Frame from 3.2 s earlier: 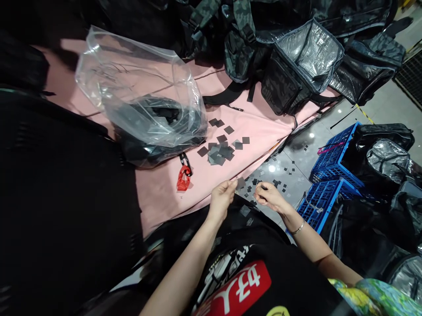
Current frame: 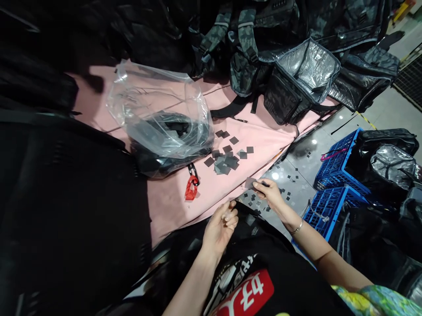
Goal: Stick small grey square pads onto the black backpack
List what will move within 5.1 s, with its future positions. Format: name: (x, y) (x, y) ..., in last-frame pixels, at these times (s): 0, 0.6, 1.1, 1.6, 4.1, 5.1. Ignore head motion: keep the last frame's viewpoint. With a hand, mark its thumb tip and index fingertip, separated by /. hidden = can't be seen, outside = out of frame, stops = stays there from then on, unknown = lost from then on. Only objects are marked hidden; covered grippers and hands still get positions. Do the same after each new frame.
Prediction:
stack of small grey square pads: (262, 183) (260, 182) (255, 188) (266, 199) (280, 199) (277, 204)
left hand: (231, 202)/(226, 210) (224, 177)/(219, 185) (240, 189)/(238, 193) unknown
right hand: (254, 183)/(257, 187) (250, 181)/(252, 186) (246, 187)/(250, 191) (270, 183)/(257, 195) (278, 198)/(273, 199) (269, 197)/(272, 207)

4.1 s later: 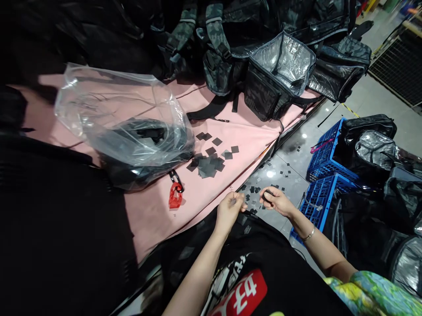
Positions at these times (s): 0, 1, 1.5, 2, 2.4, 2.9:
stack of small grey square pads: (268, 194) (266, 199) (263, 196) (261, 197) (262, 195) (260, 198)
left hand: (246, 195)/(241, 202) (231, 184)/(231, 185) (234, 196)/(229, 202) (250, 204)/(247, 203) (215, 173)/(215, 177) (239, 194)/(236, 198)
right hand: (265, 193)/(262, 195) (257, 193)/(261, 203) (257, 196)/(256, 200) (250, 200)/(259, 206) (256, 195)/(257, 201) (257, 189)/(255, 200)

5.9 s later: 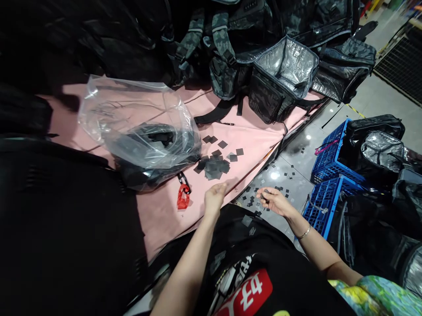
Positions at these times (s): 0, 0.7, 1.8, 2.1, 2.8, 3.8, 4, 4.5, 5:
stack of small grey square pads: (266, 195) (266, 204) (266, 198) (266, 202) (261, 200) (269, 196) (267, 201) (273, 199) (265, 201)
left hand: (229, 182)/(230, 185) (246, 197)/(246, 205) (257, 203)/(256, 203) (245, 196)/(243, 198) (258, 200)/(257, 196) (253, 200)/(255, 201) (258, 202)/(254, 204) (230, 177)/(230, 182) (255, 196)/(254, 198)
right hand: (262, 192)/(260, 194) (264, 197)/(256, 199) (257, 199)/(262, 206) (261, 199)/(258, 201) (258, 191)/(260, 203) (260, 195)/(265, 203) (262, 196)/(262, 203) (269, 187)/(269, 200) (263, 188)/(258, 201)

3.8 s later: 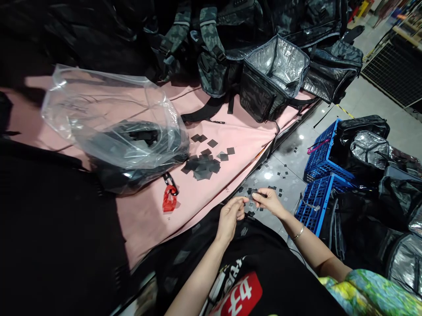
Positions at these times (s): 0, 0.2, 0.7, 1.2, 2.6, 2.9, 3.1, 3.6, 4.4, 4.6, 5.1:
stack of small grey square pads: (261, 195) (259, 200) (265, 198) (256, 200) (267, 192) (287, 191) (287, 193) (279, 195) (281, 203) (282, 205) (280, 208)
left hand: (244, 200)/(247, 201) (249, 202)/(245, 204) (220, 177)/(220, 183) (246, 196)/(246, 198) (247, 194)/(249, 199) (260, 195)/(255, 191) (254, 194)/(250, 198) (247, 204)/(242, 199) (250, 216)/(250, 209) (242, 218)/(242, 214) (247, 208)/(245, 209)
right hand: (252, 195)/(257, 203) (253, 196)/(254, 203) (261, 186)/(261, 199) (254, 188)/(250, 201) (260, 192)/(263, 195) (281, 188)/(283, 191) (284, 190)/(285, 194) (276, 193)/(277, 199) unknown

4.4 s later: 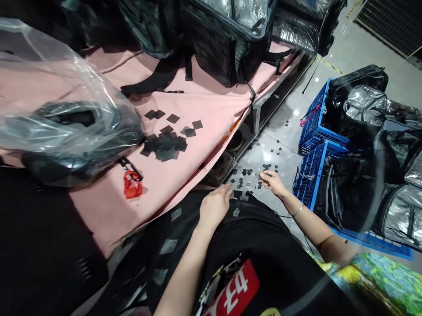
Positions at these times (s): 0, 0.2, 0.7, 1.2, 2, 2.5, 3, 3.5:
stack of small grey square pads: (264, 175) (265, 176) (263, 179) (263, 181) (251, 181) (246, 184) (235, 190) (204, 194)
left hand: (229, 192)/(230, 185) (220, 195)/(221, 191) (223, 184)/(224, 186) unknown

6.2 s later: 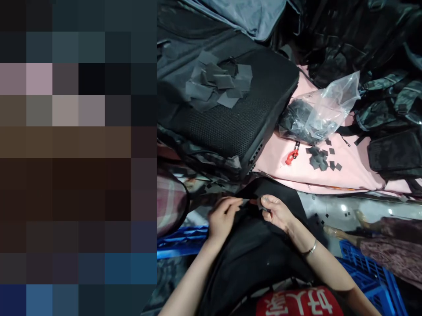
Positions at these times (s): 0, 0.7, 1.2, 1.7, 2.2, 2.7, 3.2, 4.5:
stack of small grey square pads: (263, 205) (290, 197) (308, 193) (310, 198) (305, 199) (312, 199) (315, 192) (311, 199)
small grey square pad: hidden hidden hidden hidden (301, 194) (302, 190) (310, 159) (310, 159)
right hand: (263, 200)/(264, 203) (322, 158)/(319, 163) (307, 184)/(300, 195) (308, 196)/(301, 199) (301, 198)/(298, 209) (310, 195)/(304, 204) (316, 185)/(310, 198) (317, 186)/(304, 197)

